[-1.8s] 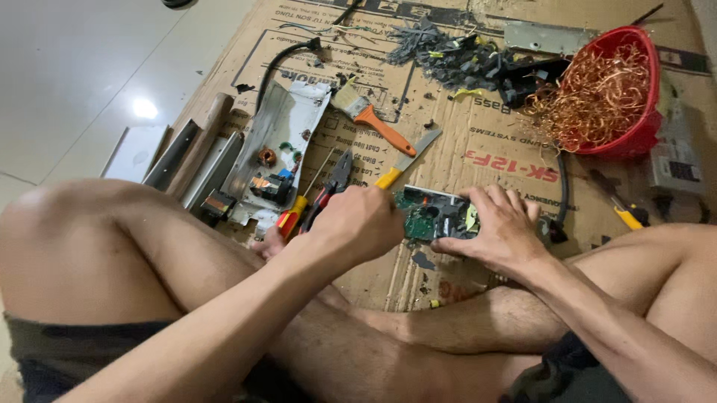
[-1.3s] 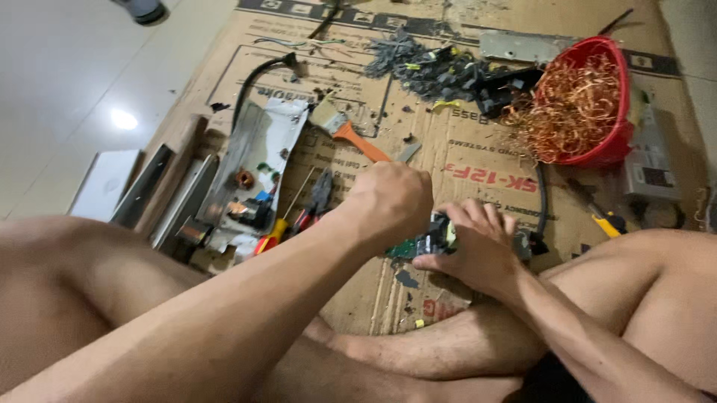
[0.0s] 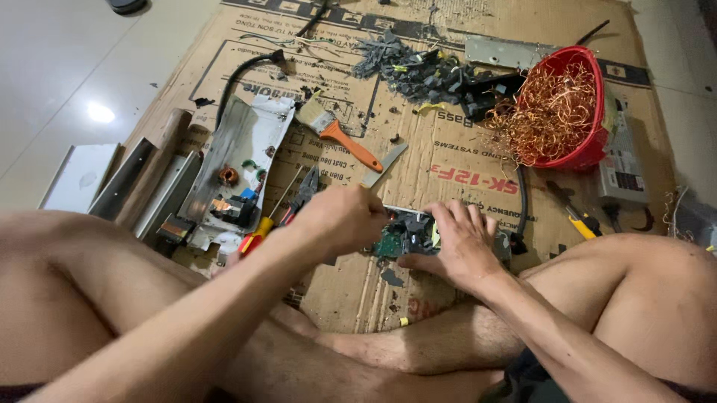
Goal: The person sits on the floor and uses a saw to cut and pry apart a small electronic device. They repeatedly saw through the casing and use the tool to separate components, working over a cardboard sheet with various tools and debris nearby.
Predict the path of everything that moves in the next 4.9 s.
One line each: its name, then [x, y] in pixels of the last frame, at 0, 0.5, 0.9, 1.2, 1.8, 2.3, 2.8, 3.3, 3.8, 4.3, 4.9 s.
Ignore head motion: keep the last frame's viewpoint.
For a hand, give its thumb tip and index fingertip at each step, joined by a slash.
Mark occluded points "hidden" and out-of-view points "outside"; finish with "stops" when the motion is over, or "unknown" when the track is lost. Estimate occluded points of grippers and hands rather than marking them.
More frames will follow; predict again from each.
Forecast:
green circuit board in metal casing: [428, 235] [432, 238] [432, 240] [434, 240] [428, 241] [441, 238] [443, 240] [442, 238] [444, 237] [416, 234] [439, 236]
left hand: [381, 223]/[388, 229] [396, 216]/[396, 230] [404, 217]/[404, 229] [416, 212]/[419, 224] [464, 246]/[476, 237] [396, 211]/[396, 217] [399, 237]/[401, 248] [399, 226]/[397, 235] [418, 204]/[413, 216] [469, 237]/[459, 244] [380, 253]/[390, 245]
right hand: [401, 264]/[427, 216] [403, 265]/[428, 217] [405, 265]/[434, 221] [407, 264]/[435, 224] [438, 267]/[432, 241] [420, 269]/[450, 220] [423, 271]/[451, 217] [421, 269]/[450, 217] [419, 270]/[449, 219] [447, 245]/[451, 218] [425, 265]/[451, 218]

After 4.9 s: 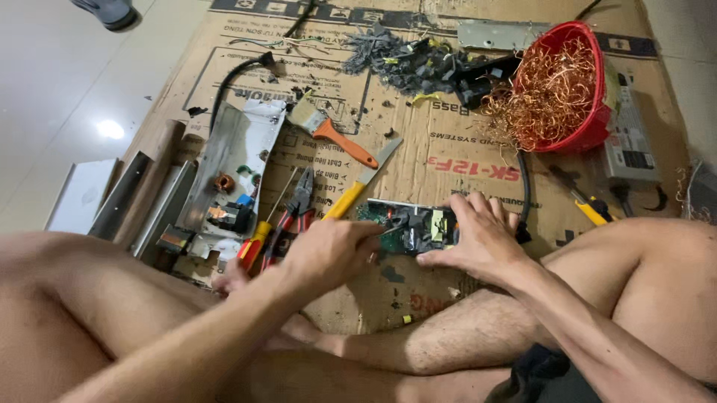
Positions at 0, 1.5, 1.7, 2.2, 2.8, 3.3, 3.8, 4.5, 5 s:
left hand: [373, 249]/[384, 241] [391, 224]/[390, 226] [379, 257]/[386, 238] [378, 207]/[385, 213] [383, 200]/[383, 207] [406, 183]/[408, 195] [403, 213]/[408, 220] [384, 252]/[392, 250] [356, 260]/[355, 252]
right hand: [421, 259]/[446, 209] [430, 245]/[441, 206] [428, 257]/[447, 209] [415, 263]/[445, 210] [418, 264]/[444, 209] [413, 262]/[447, 214] [412, 262]/[444, 209] [417, 260]/[446, 210] [389, 268]/[400, 234]

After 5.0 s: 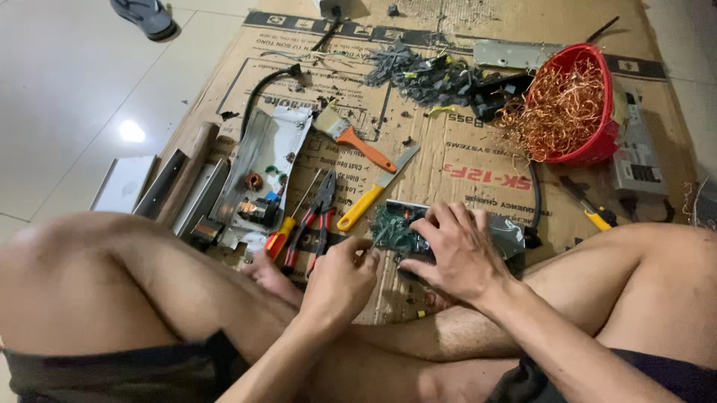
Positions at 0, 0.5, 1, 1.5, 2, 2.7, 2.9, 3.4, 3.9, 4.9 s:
amber-handled flat screwdriver: hidden [354, 232] [389, 260] hidden hidden hidden hidden hidden hidden hidden
left hand: [376, 252]/[374, 246] [358, 241]/[355, 231] [381, 277]/[389, 269] [387, 243]/[397, 242] [393, 230]/[404, 233] [390, 241]/[397, 232] [394, 235]/[399, 226] [386, 225]/[386, 235] [436, 250]/[429, 251] [379, 228]/[389, 227]
right hand: [404, 264]/[415, 232] [393, 198]/[399, 184] [414, 259]/[427, 201] [424, 256]/[430, 204] [426, 256]/[429, 204] [427, 257]/[431, 206] [416, 259]/[431, 204] [425, 250]/[436, 206] [429, 241]/[432, 209] [415, 259]/[429, 204]

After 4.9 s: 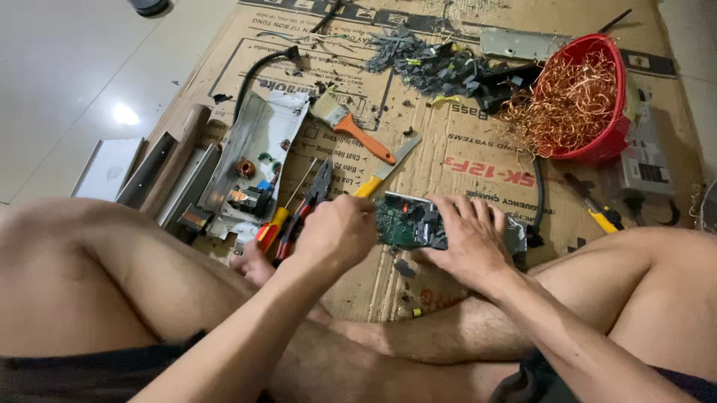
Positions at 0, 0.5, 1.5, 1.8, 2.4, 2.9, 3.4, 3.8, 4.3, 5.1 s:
left hand: [378, 224]/[388, 223] [389, 235]/[400, 240] [389, 238]/[394, 243] [403, 238]/[404, 242] [377, 225]/[384, 232] [377, 231]/[378, 239] [375, 231]/[379, 239] [374, 231]/[378, 240] [372, 229]/[375, 236] [392, 235]/[400, 234]
right hand: [413, 257]/[429, 201] [415, 257]/[431, 202] [420, 256]/[431, 201] [441, 244]/[433, 205] [425, 253]/[432, 202] [425, 253]/[431, 200] [425, 255]/[431, 201] [425, 256]/[431, 202] [418, 256]/[430, 202] [425, 252]/[433, 203]

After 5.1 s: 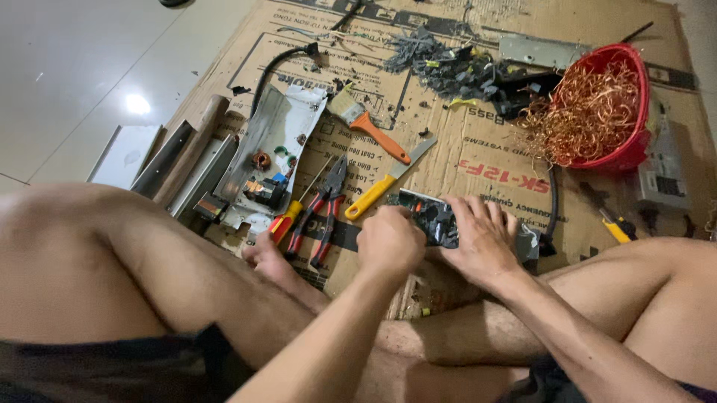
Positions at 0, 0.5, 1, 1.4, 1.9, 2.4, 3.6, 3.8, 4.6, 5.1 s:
green circuit board in metal casing: [450, 225] [451, 225] [449, 228] [454, 225] [452, 228] [465, 229] [451, 227] stops
left hand: [406, 230]/[413, 230] [406, 231]/[411, 228] [405, 239]/[404, 247] [398, 229]/[392, 230] [410, 219]/[411, 222] [451, 219]/[435, 232] [410, 200]/[408, 205] [398, 207]/[403, 204] [405, 222]/[403, 233] [393, 207]/[400, 207]
right hand: [436, 249]/[446, 201] [421, 257]/[446, 201] [435, 249]/[451, 203] [435, 252]/[446, 202] [426, 258]/[445, 202] [440, 247]/[453, 209] [428, 257]/[448, 203] [430, 251]/[444, 201] [427, 257]/[444, 203] [424, 253]/[443, 201]

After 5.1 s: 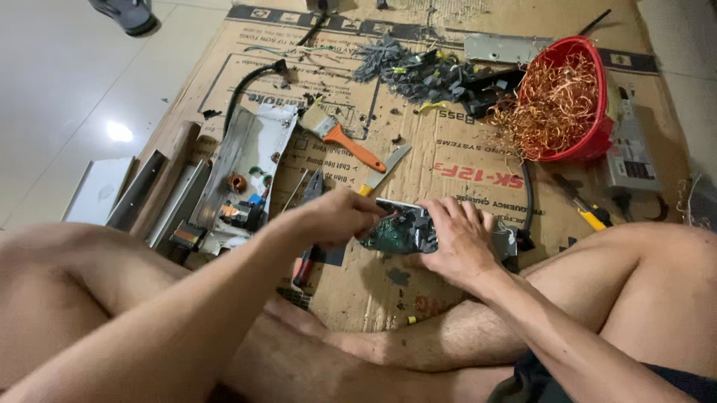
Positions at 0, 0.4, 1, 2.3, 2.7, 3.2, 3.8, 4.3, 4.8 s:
amber-handled flat screwdriver: [380, 218] hidden hidden [361, 245] [347, 236] [372, 286] [372, 286] [372, 286] hidden
red and black pliers: [308, 218] [308, 218] [308, 218] [308, 218] [308, 218] [308, 203] [326, 192] [369, 230] [346, 265]
left hand: [370, 218]/[378, 216] [387, 229]/[389, 241] [380, 239]/[387, 243] [354, 262]/[358, 267] [339, 263]/[337, 250] [307, 245]/[294, 219] [339, 226]/[322, 214] [345, 245]/[340, 229] [387, 254]/[368, 227]
right hand: [408, 260]/[422, 206] [418, 251]/[431, 206] [406, 264]/[424, 207] [398, 253]/[402, 221] [398, 250]/[402, 224] [411, 256]/[431, 200] [408, 253]/[443, 202] stops

